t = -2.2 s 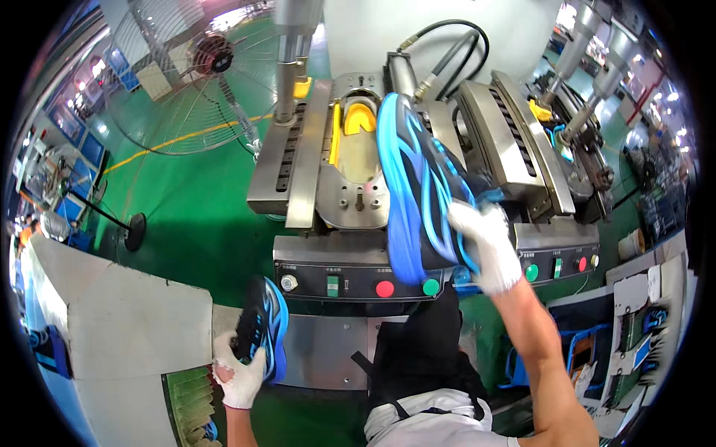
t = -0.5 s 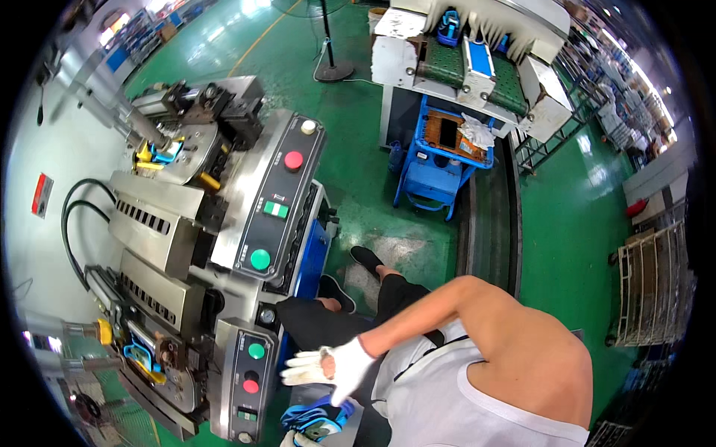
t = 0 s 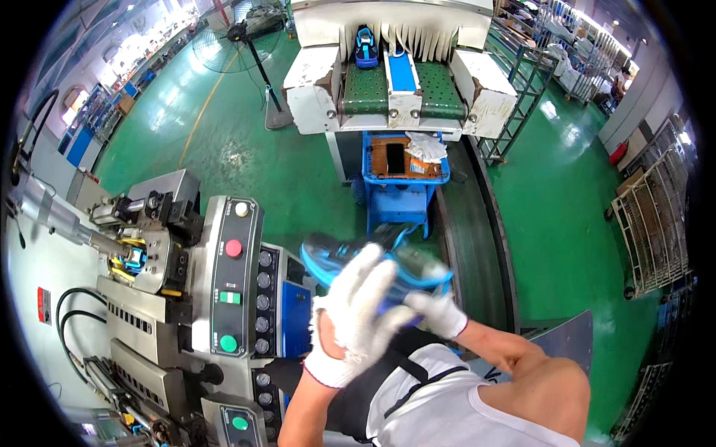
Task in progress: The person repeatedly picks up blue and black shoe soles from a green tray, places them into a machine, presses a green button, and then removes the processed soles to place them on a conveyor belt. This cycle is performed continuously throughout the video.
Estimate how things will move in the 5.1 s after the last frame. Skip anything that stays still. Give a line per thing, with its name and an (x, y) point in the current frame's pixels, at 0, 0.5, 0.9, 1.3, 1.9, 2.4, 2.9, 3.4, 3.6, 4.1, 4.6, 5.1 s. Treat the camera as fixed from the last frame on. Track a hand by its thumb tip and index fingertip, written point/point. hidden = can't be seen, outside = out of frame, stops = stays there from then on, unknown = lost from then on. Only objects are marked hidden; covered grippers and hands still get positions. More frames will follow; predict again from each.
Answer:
blue and black sneaker: (375, 268) (444, 70) hidden hidden hidden (424, 51) stops
blue and black sneaker: hidden hidden hidden outside outside outside outside outside (290, 389) (336, 293) (320, 286) (150, 248)
blue and black sneaker: (133, 259) (133, 259) (133, 259) (133, 259) (133, 259) (133, 259) (133, 259) (133, 259) (133, 259) (162, 268) (137, 271) (297, 414)
left hand: (397, 310)/(387, 271) (382, 357)/(371, 338) (355, 372)/(339, 363) outside outside outside outside outside/(295, 442) (209, 375)/(185, 353) (145, 258)/(142, 254) (110, 279)/(106, 272) (312, 412)/(302, 404)
right hand: (400, 306)/(393, 267) (432, 83)/(451, 76) (444, 74)/(451, 71) (364, 260)/(362, 245) (322, 287)/(306, 273) (316, 342)/(300, 323) (331, 440)/(305, 432) outside/(298, 435) (336, 388)/(320, 365) (368, 317)/(369, 304) (357, 304)/(371, 306) (169, 242)/(184, 227)

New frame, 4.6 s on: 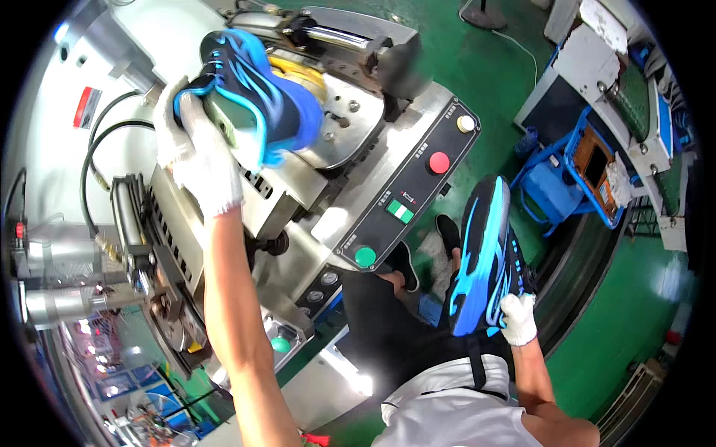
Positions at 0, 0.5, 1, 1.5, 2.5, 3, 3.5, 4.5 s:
blue and black sneaker: (487, 257) (294, 77) (281, 94) (249, 85) stops
blue and black sneaker: (252, 98) (358, 366) (346, 351) (350, 363) (593, 363) (642, 82) (646, 93) (654, 121)
left hand: (192, 98)/(190, 83) (368, 367)/(368, 358) (357, 377)/(353, 366) (355, 372)/(354, 361) (556, 341)/(586, 338) (490, 336)/(500, 318) (408, 354)/(401, 344) outside
right hand: (497, 296)/(504, 308) (339, 77)/(368, 68) (284, 95)/(304, 70) (291, 240)/(268, 192) (498, 338)/(565, 298) (624, 77)/(635, 86) unknown

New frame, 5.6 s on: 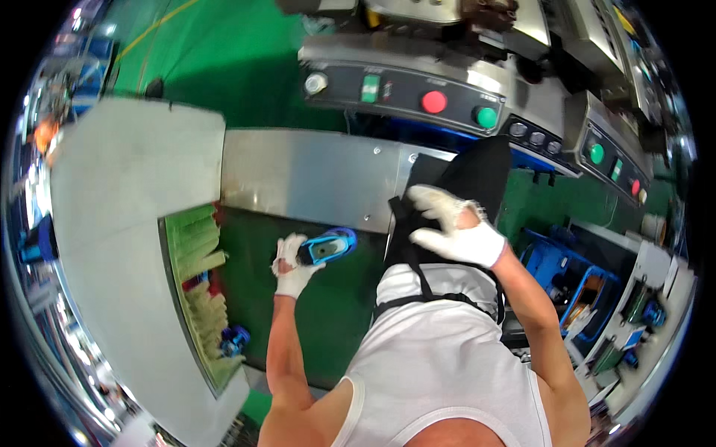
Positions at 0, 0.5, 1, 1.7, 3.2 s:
blue and black sneaker: outside outside outside (293, 45) (299, 191)
blue and black sneaker: (324, 247) (401, 186) (552, 186) (552, 101) outside
left hand: (321, 265)/(304, 240) (391, 200)/(411, 147) outside (268, 81)/(239, 56) (292, 193)/(289, 181)
right hand: (418, 237)/(416, 194) (396, 227)/(387, 179) (552, 248)/(534, 186) (549, 166)/(547, 145) (456, 139)/(461, 103)

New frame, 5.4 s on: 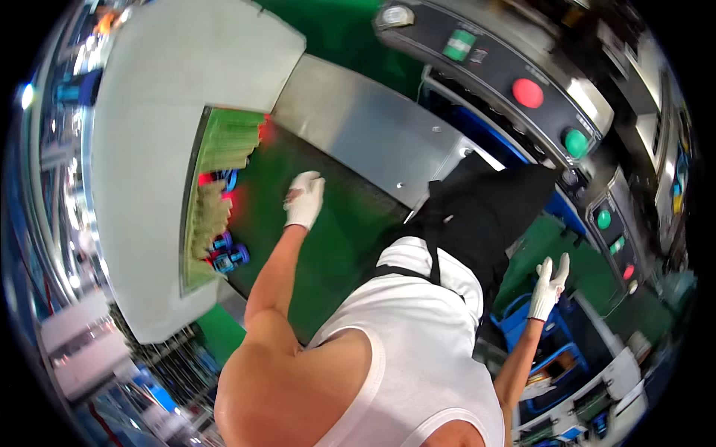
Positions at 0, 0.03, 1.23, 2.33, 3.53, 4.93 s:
blue and black sneaker: hidden hidden hidden hidden (586, 243) (515, 222)
blue and black sneaker: (229, 259) (229, 259) (278, 237) (567, 312) (673, 270) hidden
left hand: (321, 181)/(316, 175) (303, 191)/(296, 186) (265, 243)/(262, 244) (674, 210)/(687, 194) (577, 240)/(592, 247) (527, 211)/(529, 215)
right hand: (550, 261)/(566, 255) (553, 256)/(568, 249) (545, 233)/(558, 206) (535, 322)/(544, 301) (654, 281)/(654, 282) (565, 207)/(604, 201)

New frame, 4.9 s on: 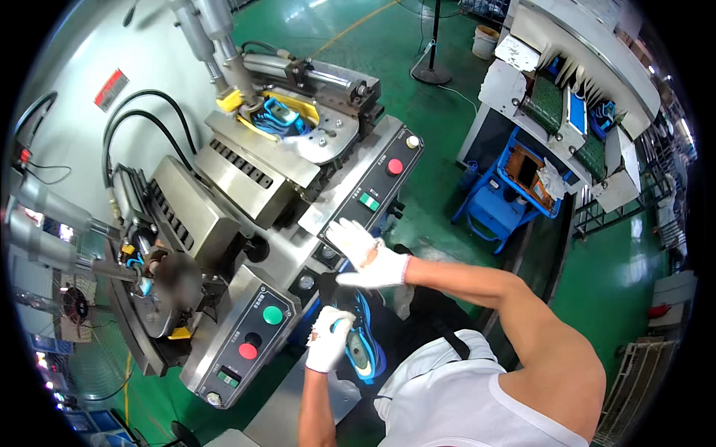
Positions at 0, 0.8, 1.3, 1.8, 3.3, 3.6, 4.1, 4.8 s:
blue and black sneaker: (358, 333) (495, 265) (562, 104) hidden (558, 79) stops
blue and black sneaker: (139, 272) (139, 272) (139, 272) (139, 272) (139, 272) (139, 272) (171, 270) (151, 320)
blue and black sneaker: outside outside outside outside (353, 436) (323, 445) (335, 338) (336, 297)
left hand: (350, 321)/(354, 318) (509, 253)/(505, 225) (439, 307)/(437, 283) (394, 332)/(384, 322) (371, 438)/outside (347, 440)/(320, 434) (165, 277)/(142, 273) (147, 339)/(124, 334)
right hand: (343, 281)/(333, 233) (472, 298)/(487, 256) (554, 105)/(562, 106) unknown

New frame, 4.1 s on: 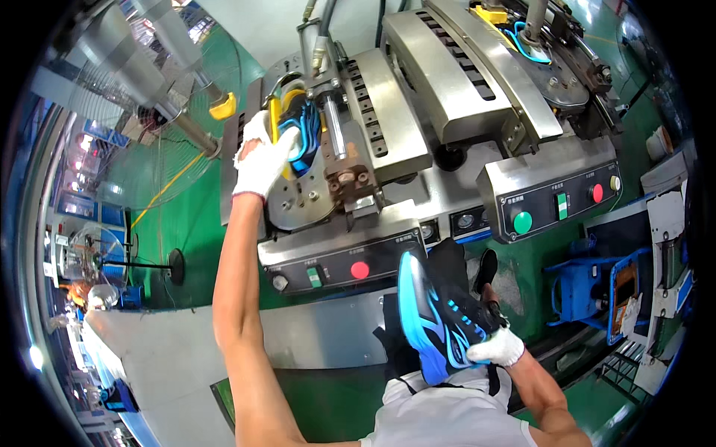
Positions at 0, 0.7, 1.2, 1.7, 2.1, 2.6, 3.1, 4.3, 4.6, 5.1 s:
blue and black sneaker: (300, 132) (235, 174) (279, 345) (288, 337) (292, 342) (310, 349) (535, 342) hidden hidden hidden
blue and black sneaker: (442, 318) (459, 281) (278, 138) (321, 123) (303, 131) (300, 144) (300, 144) hidden hidden hidden
left hand: (294, 136)/(266, 117) (229, 191)/(203, 170) (297, 355)/(279, 346) (310, 362)/(291, 353) (308, 354)/(287, 349) (301, 342)/(298, 337) (515, 333)/(522, 328) (376, 349)/(372, 342) (305, 429)/(300, 432) outside
right hand: (461, 354)/(449, 309) (479, 330)/(480, 295) (281, 122)/(288, 120) (304, 115)/(317, 102) (282, 134)/(305, 112) (396, 286)/(389, 253) (479, 374)/(515, 330) (524, 310)/(521, 295) outside outside

